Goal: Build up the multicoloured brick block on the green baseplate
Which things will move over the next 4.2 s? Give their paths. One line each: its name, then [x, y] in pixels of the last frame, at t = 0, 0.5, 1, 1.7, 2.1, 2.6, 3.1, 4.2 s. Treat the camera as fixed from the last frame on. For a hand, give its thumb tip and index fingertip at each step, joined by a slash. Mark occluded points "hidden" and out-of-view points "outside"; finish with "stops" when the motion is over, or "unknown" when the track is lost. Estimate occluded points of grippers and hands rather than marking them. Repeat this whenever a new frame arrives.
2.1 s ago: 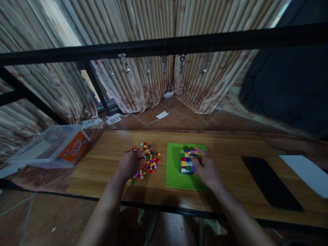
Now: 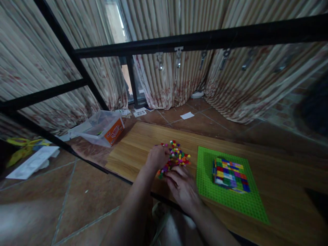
small purple brick: hidden hidden [167, 166] [180, 153] [182, 155] [186, 157] [190, 158] [191, 156]
left hand: [167, 155]/[170, 155] [155, 147]/[157, 150] [156, 147]/[158, 151] [183, 155]/[182, 154] [185, 157]/[181, 154] [165, 153]/[170, 156] [169, 150]/[172, 150] [191, 153]/[189, 151]
right hand: [168, 178]/[164, 177] [171, 171]/[165, 167] [167, 167]/[163, 166] [181, 153]/[179, 151] [184, 154]/[181, 155] [188, 156]/[187, 154] [189, 157]/[190, 157] [193, 154]/[189, 155]

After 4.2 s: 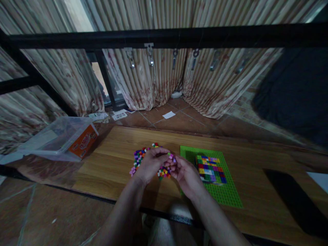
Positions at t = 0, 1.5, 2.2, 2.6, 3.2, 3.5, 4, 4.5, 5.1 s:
small purple brick: [174, 159] [174, 166] [176, 173] [167, 180] hidden hidden hidden hidden hidden
left hand: [173, 156]/[171, 154] [163, 154]/[163, 151] [154, 157]/[153, 154] [134, 164]/[134, 168] [125, 157]/[129, 153] [124, 155]/[128, 150] [124, 157]/[130, 151] [124, 156]/[129, 152] [137, 159]/[136, 168]
right hand: [175, 157]/[172, 158] [173, 161]/[170, 155] [172, 173]/[167, 170] [166, 180]/[162, 181] [140, 177]/[138, 172] [139, 180]/[139, 172] [145, 177]/[142, 173] [140, 175]/[145, 172] [147, 167]/[145, 164]

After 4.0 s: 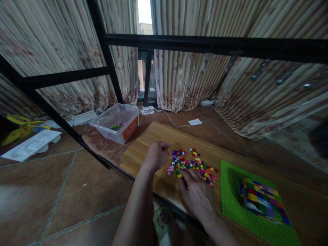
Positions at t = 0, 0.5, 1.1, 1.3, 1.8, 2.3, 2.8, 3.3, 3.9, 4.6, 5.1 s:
small green brick: hidden hidden hidden hidden [202, 164] [204, 163] [204, 168] [212, 165] [259, 191] hidden hidden
left hand: [166, 152]/[171, 148] [166, 151]/[170, 148] [182, 159]/[180, 167] [193, 167]/[189, 172] [204, 165]/[197, 171] [205, 164]/[199, 171] [202, 154]/[194, 163] [214, 161]/[202, 169] [246, 183]/[239, 191] [240, 194]/[241, 187] [249, 199]/[250, 198]
right hand: [183, 178]/[179, 173] [177, 174]/[181, 172] [190, 169]/[187, 166] [195, 171]/[191, 167] [206, 164]/[199, 167] [208, 164]/[201, 167] [204, 167]/[200, 165] [215, 170]/[209, 162] [264, 197]/[254, 188] [264, 207]/[254, 196] [265, 209]/[259, 196]

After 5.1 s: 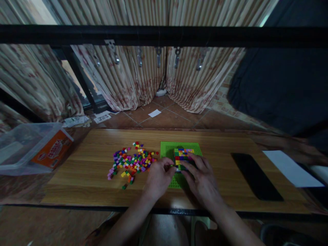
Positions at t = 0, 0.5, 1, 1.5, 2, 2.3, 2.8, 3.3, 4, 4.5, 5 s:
left hand: [174, 168]/[175, 167] [176, 168]/[177, 169] [172, 170]/[176, 163] [173, 170]/[178, 166] [175, 170]/[178, 164] [174, 170]/[178, 160] [175, 172]/[177, 159] [177, 157]/[172, 148] [177, 156]/[175, 147] [180, 154]/[178, 149] [145, 144]/[144, 139]
right hand: [184, 170]/[180, 163] [182, 163]/[187, 151] [183, 162]/[187, 151] [184, 163]/[186, 152] [183, 163]/[186, 153] [180, 163]/[188, 150] [182, 161]/[192, 149] [197, 150]/[195, 147] [192, 155]/[191, 148] [193, 153]/[195, 149] [184, 161]/[183, 154]

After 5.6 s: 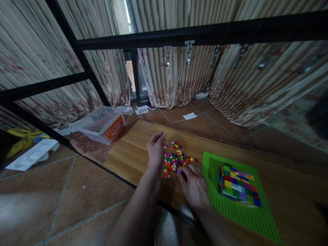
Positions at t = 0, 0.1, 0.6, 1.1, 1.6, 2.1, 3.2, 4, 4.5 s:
small purple brick: [179, 172] [179, 170] [251, 162] hidden hidden hidden hidden hidden hidden
left hand: [166, 135]/[164, 134] [168, 136]/[165, 135] [196, 149]/[196, 148] [223, 166]/[226, 159] [222, 167]/[224, 157] [222, 168]/[223, 156] [178, 144]/[182, 144] [167, 151]/[172, 150] [167, 153]/[173, 154]
right hand: [179, 172]/[177, 173] [181, 170]/[177, 169] [253, 165]/[248, 159] [240, 166]/[231, 163] [231, 165]/[222, 163] [231, 165]/[221, 163] [252, 169]/[243, 166] [249, 170]/[240, 166] [247, 169]/[240, 166]

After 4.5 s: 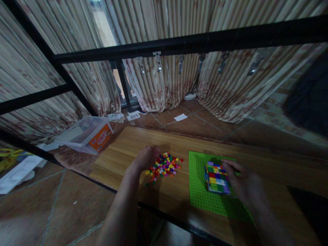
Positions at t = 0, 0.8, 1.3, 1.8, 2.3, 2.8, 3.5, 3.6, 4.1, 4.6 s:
left hand: [154, 157]/[160, 157] [136, 156]/[140, 155] [141, 159]/[147, 158] [140, 160]/[147, 159] [141, 157]/[146, 157] [140, 155]/[143, 157] [138, 156]/[142, 155] [138, 155]/[141, 154] [139, 156]/[141, 156] [136, 150]/[140, 147]
right hand: [226, 164]/[221, 162] [182, 168]/[178, 157] [173, 166]/[166, 156] [172, 167]/[164, 159] [183, 169]/[181, 165] [160, 179]/[159, 173] [152, 187]/[156, 184] [154, 186]/[158, 184] [146, 180]/[142, 173] [144, 171]/[142, 171]

